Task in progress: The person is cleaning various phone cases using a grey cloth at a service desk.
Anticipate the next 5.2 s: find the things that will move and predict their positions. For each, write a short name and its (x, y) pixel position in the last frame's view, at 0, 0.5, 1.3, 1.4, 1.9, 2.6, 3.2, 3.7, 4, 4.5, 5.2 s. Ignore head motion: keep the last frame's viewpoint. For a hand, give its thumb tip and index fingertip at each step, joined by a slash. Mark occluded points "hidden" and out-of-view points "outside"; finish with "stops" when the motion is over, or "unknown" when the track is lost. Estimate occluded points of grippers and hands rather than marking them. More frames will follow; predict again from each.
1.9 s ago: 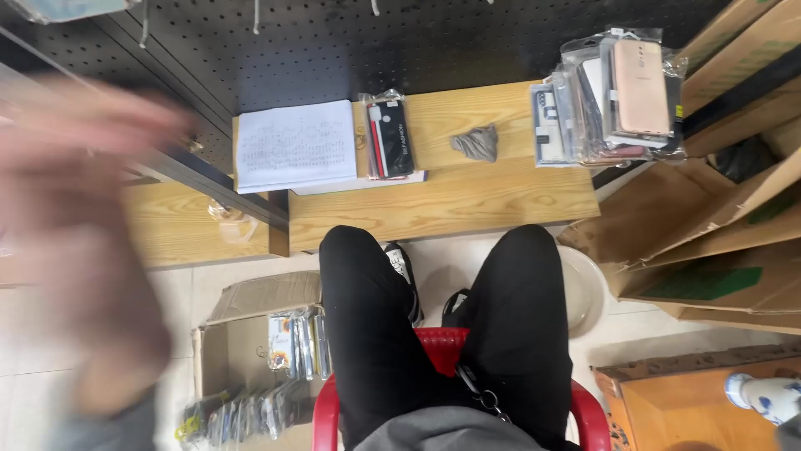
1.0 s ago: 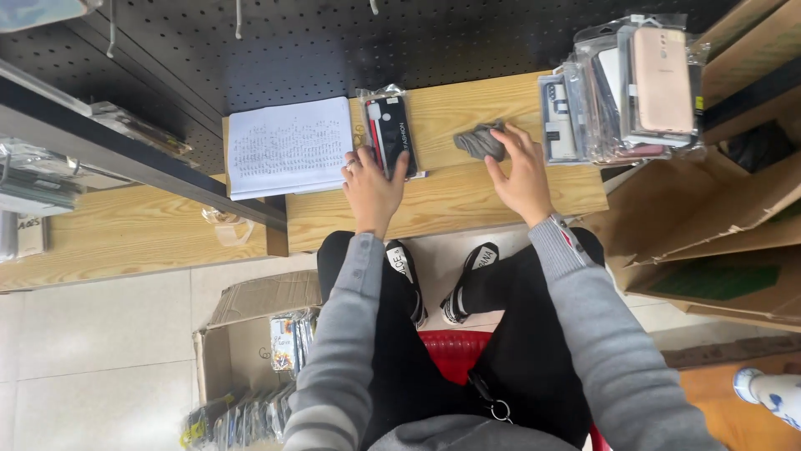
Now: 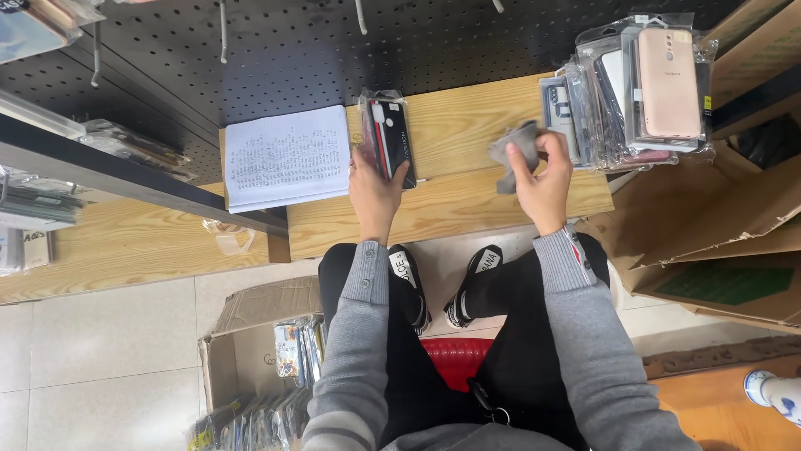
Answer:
grey cloth: (518, 152) (526, 171) (455, 185) (450, 180) (450, 171) (468, 168) (461, 202) (449, 213) (464, 198) (445, 214) (438, 226)
black phone case with red and white stripe: (389, 140) (410, 155) (446, 175) (442, 175) (443, 190) (460, 223) (453, 228) (445, 215) (455, 228) (443, 217) (432, 213)
left hand: (406, 164)/(371, 154) (408, 174)/(380, 168) (424, 195)/(446, 186) (421, 191)/(446, 183) (420, 191)/(449, 184) (440, 211)/(450, 189) (435, 205)/(469, 206) (425, 203)/(447, 191) (437, 207)/(454, 199) (424, 200)/(449, 190) (404, 200)/(427, 193)
right hand: (512, 145)/(529, 150) (523, 152)/(545, 143) (435, 221)/(445, 191) (433, 218)/(429, 200) (446, 211)/(435, 198) (462, 201)/(452, 184) (453, 237)/(443, 223) (445, 243)/(437, 234) (459, 227)/(450, 214) (443, 240)/(436, 231) (435, 255)/(426, 250)

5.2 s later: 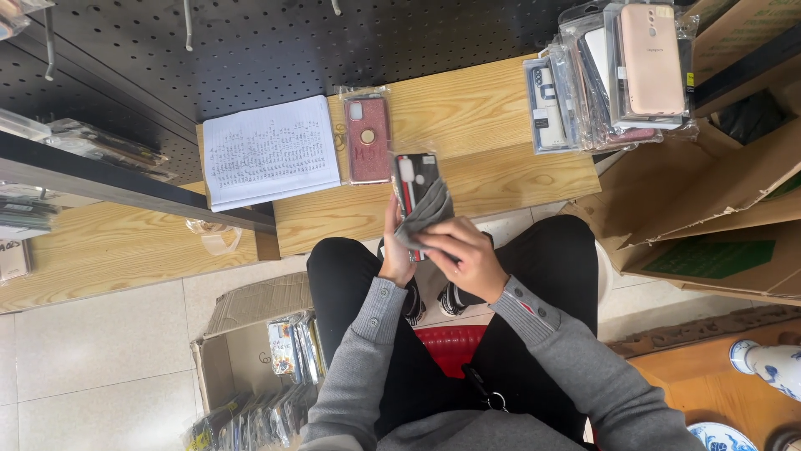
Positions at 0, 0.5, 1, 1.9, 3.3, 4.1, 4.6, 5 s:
grey cloth: (425, 213) (464, 190) (427, 218) (427, 219) (519, 178) (613, 263) (609, 200) (444, 218)
black phone case with red and white stripe: (419, 200) (451, 220) (429, 199) (430, 199) (418, 203) (429, 209) (437, 209) (426, 208)
left hand: (391, 189)/(414, 181) (435, 197)/(458, 200) (415, 190)/(431, 182) (425, 193)/(428, 161) (421, 181)/(420, 188) (433, 189)/(430, 191) (404, 190)/(446, 177) (400, 188)/(417, 181)
right hand: (425, 243)/(416, 239) (455, 212)/(452, 203) (427, 240)/(421, 237) (431, 232)/(429, 230) (508, 171)/(531, 161) (607, 252)/(602, 271) (608, 203)/(618, 189) (448, 228)/(440, 219)

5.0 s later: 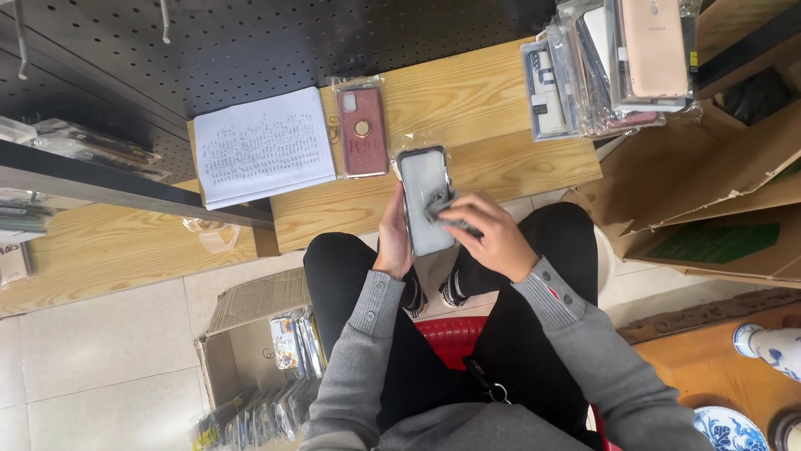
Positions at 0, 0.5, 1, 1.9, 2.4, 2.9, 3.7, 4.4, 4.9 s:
grey cloth: (443, 210) (479, 174) (457, 185) (435, 208) (443, 199) (479, 174) (443, 205) stops
black phone case with red and white stripe: (425, 200) (452, 217) (451, 219) (445, 212) (442, 211) (458, 224) (415, 199) (440, 210) (439, 206)
left hand: (398, 181)/(416, 173) (444, 187)/(464, 190) (441, 179)/(460, 189) (421, 182)/(449, 185) (414, 179)/(454, 180) (438, 192)/(458, 195) (389, 179)/(428, 169) (420, 185)/(449, 188) (432, 185)/(444, 162)
right hand: (447, 220)/(439, 212) (475, 190)/(474, 180) (456, 211)/(450, 201) (446, 227)/(433, 220) (453, 218)/(441, 212) (475, 192)/(469, 179) (450, 222)/(439, 215) (446, 226)/(433, 218) (446, 229)/(434, 220)

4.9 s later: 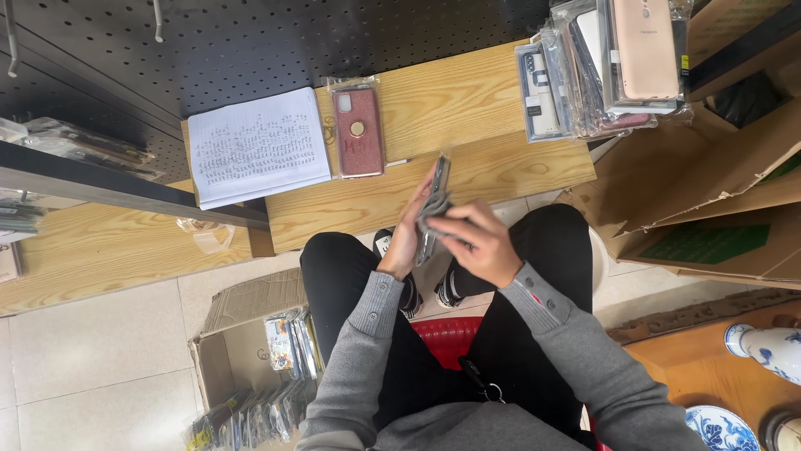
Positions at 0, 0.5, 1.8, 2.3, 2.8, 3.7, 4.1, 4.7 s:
grey cloth: (434, 209) (464, 186) (510, 174) (509, 171) (506, 174) (495, 180) (449, 192) (482, 175)
black phone case with red and white stripe: (433, 207) (443, 226) (436, 112) (429, 114) stops
pink phone case with ring holder: (358, 130) (358, 130) (358, 130) (358, 130) (357, 118) (434, 193) (432, 191) (453, 211)
left hand: (426, 186)/(438, 163) (442, 201)/(456, 188) (458, 102)/(425, 80) (406, 114)/(367, 88) (375, 130)/(322, 105) (432, 189)/(421, 169) (420, 176)/(419, 160) (448, 188)/(455, 174)
right hand: (440, 229)/(428, 220) (460, 202)/(456, 190) (504, 169)/(508, 160) (499, 168)/(503, 158) (497, 170)/(500, 161) (491, 175)/(491, 167) (452, 212)/(443, 200) (479, 188)/(473, 176)

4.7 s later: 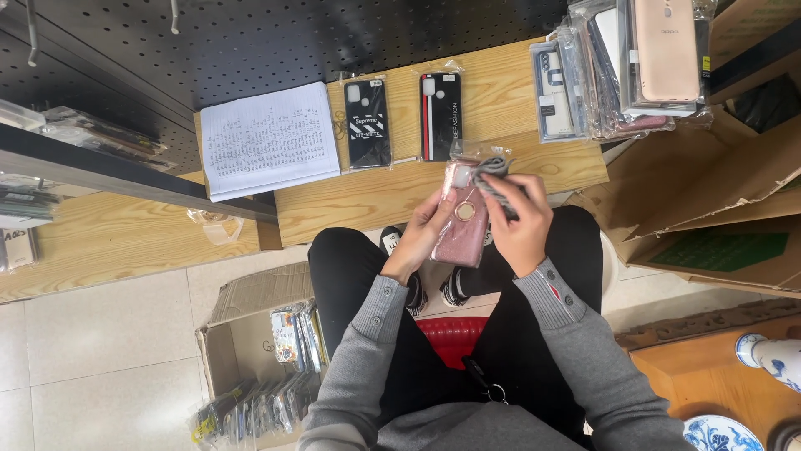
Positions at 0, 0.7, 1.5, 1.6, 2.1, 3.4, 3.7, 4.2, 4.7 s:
grey cloth: (493, 175) (438, 209) (438, 210) (466, 190) (436, 216) (487, 183) (487, 181) (459, 203) (483, 183)
pink phone case with ring holder: (463, 212) (441, 202) (448, 207) (459, 217) (421, 192) (450, 207) (450, 206) (431, 195) (460, 213)
left hand: (458, 188)/(466, 174) (411, 178)/(452, 182) (406, 178)/(456, 188) (426, 177)/(474, 187) (403, 180)/(437, 174) (428, 178)/(453, 186) (427, 178)/(450, 185) (402, 177)/(431, 173) (443, 194)/(450, 197)
right hand: (489, 188)/(484, 177) (445, 229)/(434, 220) (445, 229)/(433, 220) (463, 209)/(455, 195) (443, 230)/(431, 222) (482, 194)/(479, 183) (478, 195)/(476, 185) (457, 215)/(451, 205) (475, 195)/(475, 184)

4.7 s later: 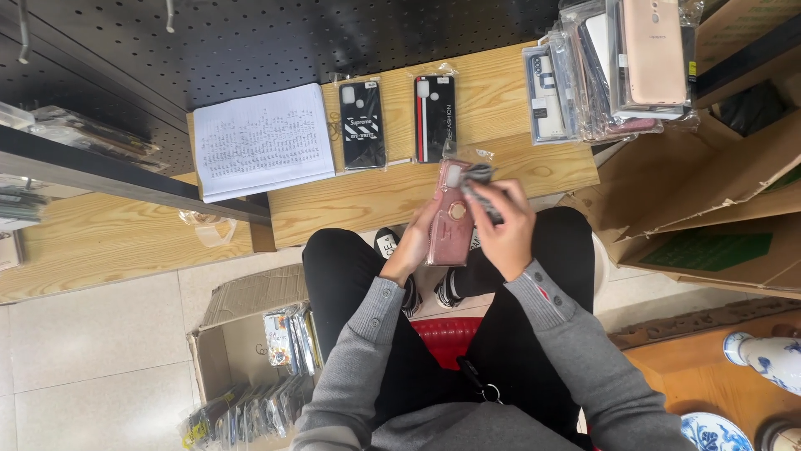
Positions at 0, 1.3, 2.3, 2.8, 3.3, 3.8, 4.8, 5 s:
grey cloth: (477, 183) (499, 177) (438, 209) (455, 192) (422, 232) (454, 197) (460, 192) (479, 186)
pink phone case with ring holder: (454, 213) (457, 215) (441, 207) (447, 213) (431, 195) (448, 214) (432, 196) (442, 207)
left hand: (437, 194)/(444, 197) (459, 184)/(479, 200) (406, 179)/(462, 195) (408, 195)/(462, 209) (380, 183)/(439, 182) (414, 175)/(477, 201) (422, 178)/(419, 166) (428, 189)/(439, 187)
right hand: (469, 195)/(468, 184) (491, 177)/(493, 171) (443, 224)/(432, 215) (451, 211)/(443, 200) (426, 249)/(415, 242) (454, 212)/(444, 200) (457, 206)/(452, 194) (475, 195)/(472, 184)

